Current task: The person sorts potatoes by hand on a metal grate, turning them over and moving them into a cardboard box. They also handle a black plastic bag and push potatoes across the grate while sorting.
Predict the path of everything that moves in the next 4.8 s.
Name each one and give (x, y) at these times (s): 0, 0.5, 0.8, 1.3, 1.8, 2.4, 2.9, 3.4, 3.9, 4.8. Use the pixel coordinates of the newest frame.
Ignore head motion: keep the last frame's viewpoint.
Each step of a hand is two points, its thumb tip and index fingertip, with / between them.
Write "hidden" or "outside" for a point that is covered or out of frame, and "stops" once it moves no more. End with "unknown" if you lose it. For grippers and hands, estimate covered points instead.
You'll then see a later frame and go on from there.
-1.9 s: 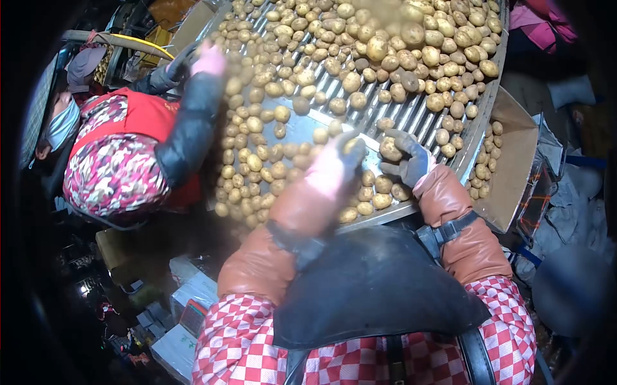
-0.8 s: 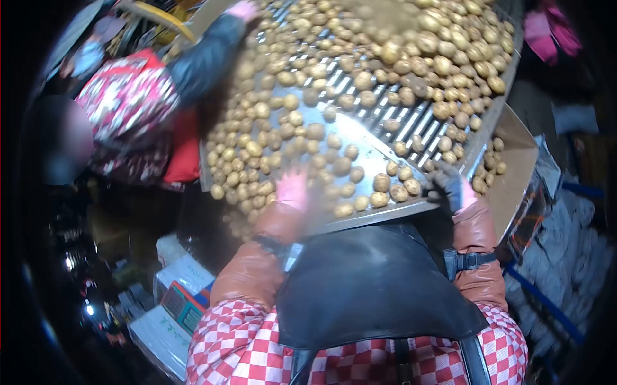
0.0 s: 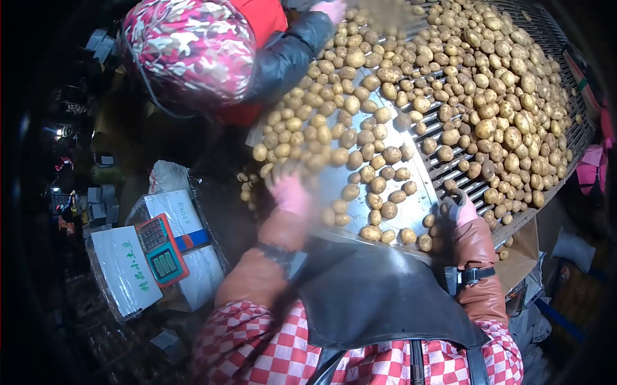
small brown oval potato: hidden hidden (403, 119) (405, 117) (444, 184) (461, 228) (476, 300) hidden hidden hidden
left hand: (314, 181)/(309, 161) (348, 170)/(356, 161) (343, 131)/(343, 120) (393, 127)/(397, 119) (399, 114)/(396, 95) (429, 209)/(430, 201) (468, 265)/(477, 258) (401, 229)/(416, 216) (346, 202)/(344, 189) (351, 106)/(342, 88)
right hand: (442, 200)/(444, 192) (439, 189)/(433, 182) (433, 174)/(428, 165) (429, 148)/(416, 148) (453, 175)/(441, 169) (473, 218)/(460, 210) (482, 298)/(481, 285) (516, 259)/(515, 245) (443, 224)/(444, 217) (380, 187)/(373, 188)

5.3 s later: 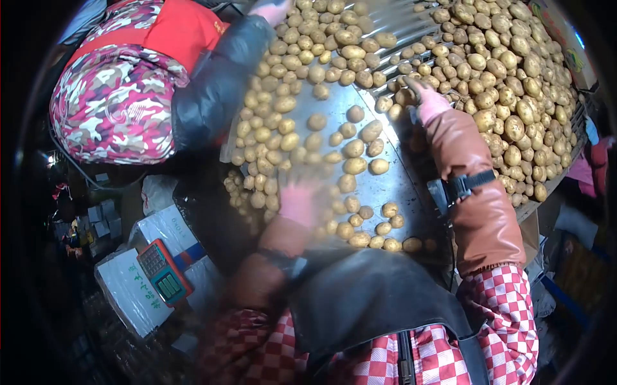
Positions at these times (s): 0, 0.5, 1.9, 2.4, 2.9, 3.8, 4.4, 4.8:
yellow potato: (405, 97) (428, 154) hidden hidden hidden hidden hidden hidden
left hand: (325, 197)/(323, 173) (366, 135)/(368, 127) (339, 231)/(355, 222) (303, 222)/(305, 213) (339, 155)/(339, 131) (295, 215)/(295, 200) (309, 187)/(309, 162) (326, 180)/(328, 164)
right hand: (412, 109)/(405, 84) (429, 159)/(418, 148) (460, 232)/(460, 223) (400, 200)/(399, 183) (411, 177)/(411, 161) (410, 210)/(405, 199) (412, 232)/(403, 221) (408, 239)/(399, 229)

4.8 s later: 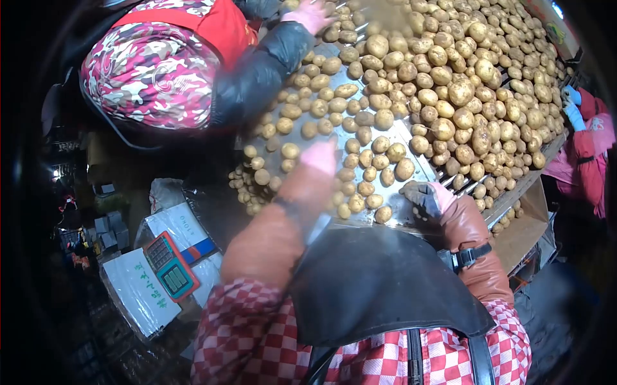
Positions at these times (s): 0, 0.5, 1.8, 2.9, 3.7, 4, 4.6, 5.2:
dark spotted potato: hidden hidden (412, 190) (403, 178) hidden hidden hidden hidden
left hand: (329, 156)/(330, 142) (361, 178)/(374, 160) (369, 154)/(370, 128) (360, 132)/(361, 128) (353, 126)/(352, 128) (346, 113)/(344, 110) (364, 77)/(364, 68) (371, 76)/(373, 65)
right hand: (413, 208)/(404, 199) (403, 184)/(395, 175) (463, 255)/(461, 251) (414, 171)/(405, 164) (418, 121)/(411, 111) (401, 126)/(406, 113) (411, 132)/(411, 124) (415, 116)/(406, 124)

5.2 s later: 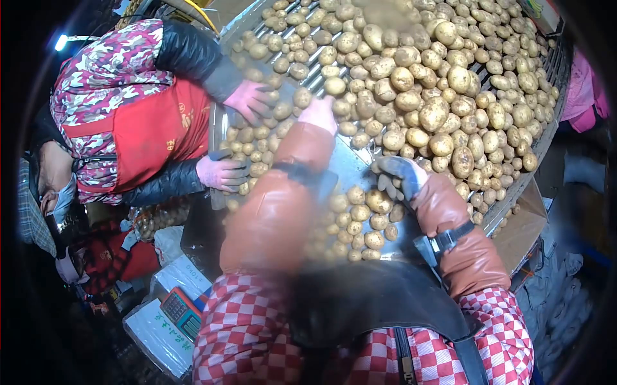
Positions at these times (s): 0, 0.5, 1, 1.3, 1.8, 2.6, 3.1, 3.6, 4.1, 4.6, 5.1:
handful of small potatoes: (389, 183) (392, 189) (396, 189) (400, 190) (401, 198) (468, 293) hidden hidden hidden hidden hidden
large pale oval potato: hidden hidden hidden hidden hidden hidden (392, 199) (436, 253) (468, 290) (508, 303) hidden
yellow oval potato: hidden hidden hidden hidden hidden hidden hidden hidden (479, 190) (518, 291) hidden
left hand: (330, 116)/(331, 102) (373, 171)/(371, 155) (342, 133)/(342, 131) (304, 114)/(304, 114) (364, 176)/(364, 170) (405, 210)/(405, 191) (394, 220)/(393, 207) (449, 227)/(442, 202) (475, 199)/(479, 175) (462, 261)/(468, 242) (337, 235)/(331, 211)
right hand: (382, 161)/(374, 170) (406, 164)/(376, 163) (413, 166)/(384, 162) (417, 169)/(389, 164) (420, 178)/(395, 173) (483, 288)/(478, 289) (491, 288)/(492, 277) (450, 245)/(436, 227) (491, 272)/(473, 261) (518, 303)/(520, 289) (493, 194)/(495, 176)

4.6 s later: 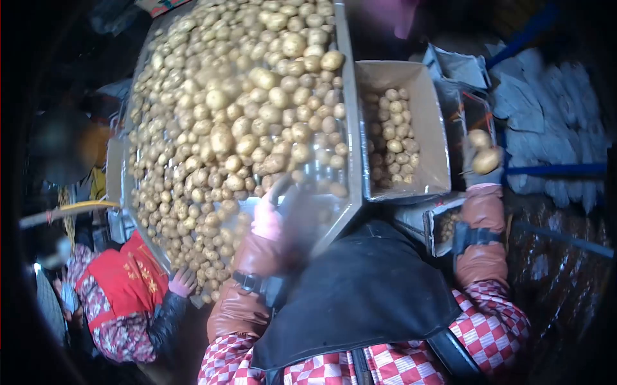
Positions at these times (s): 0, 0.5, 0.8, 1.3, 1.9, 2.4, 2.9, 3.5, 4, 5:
handful of large potatoes: hidden hidden hidden hidden hidden (215, 177) (192, 220) (193, 215) (246, 174) hidden
left hand: (303, 195)/(297, 177) (254, 264)/(234, 251) (261, 273)/(242, 262) (265, 276)/(251, 261) (259, 261)/(244, 252) (257, 263)/(242, 252) (260, 267)/(244, 252) (258, 263)/(242, 252) (259, 268)/(247, 257) (259, 276)/(248, 257)
right hand: (494, 147)/(479, 137) (286, 126)/(282, 114) (216, 155)/(203, 142) (250, 108)/(248, 108) (210, 157)/(225, 141) (218, 180)/(208, 171) (195, 213)/(195, 206) (199, 212)/(201, 207) (249, 177)/(244, 182) (299, 159)/(289, 159)

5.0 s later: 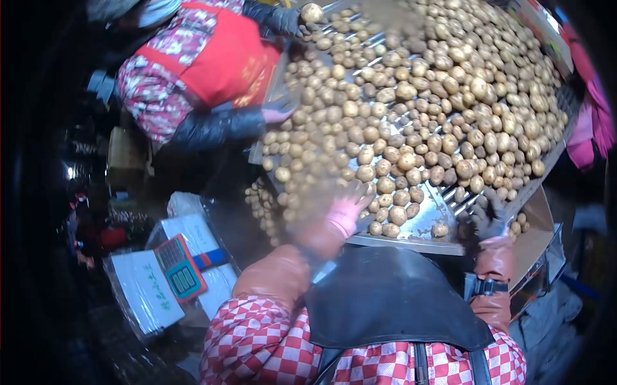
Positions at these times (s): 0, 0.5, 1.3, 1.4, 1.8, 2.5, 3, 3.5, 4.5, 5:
handful of small brown potatoes: hidden hidden hidden hidden (395, 165) (396, 173) (413, 179) (422, 181) (441, 186) (478, 243)
left hand: (358, 212)/(372, 193) (322, 212)/(324, 192) (367, 185)/(366, 168) (364, 179)/(360, 165) (354, 130)/(341, 116) (349, 195)/(335, 170) (372, 214)/(379, 190) (340, 201)/(331, 179) (351, 206)/(346, 179) (359, 205)/(365, 187)
right hand: (491, 202)/(483, 190) (383, 213)/(382, 203) (395, 158)/(388, 139) (395, 163)/(391, 145) (397, 141)/(380, 146) (393, 183)/(387, 176) (404, 159)/(398, 165) (414, 193)/(415, 177) (450, 170)/(439, 172) (497, 220)/(489, 217)

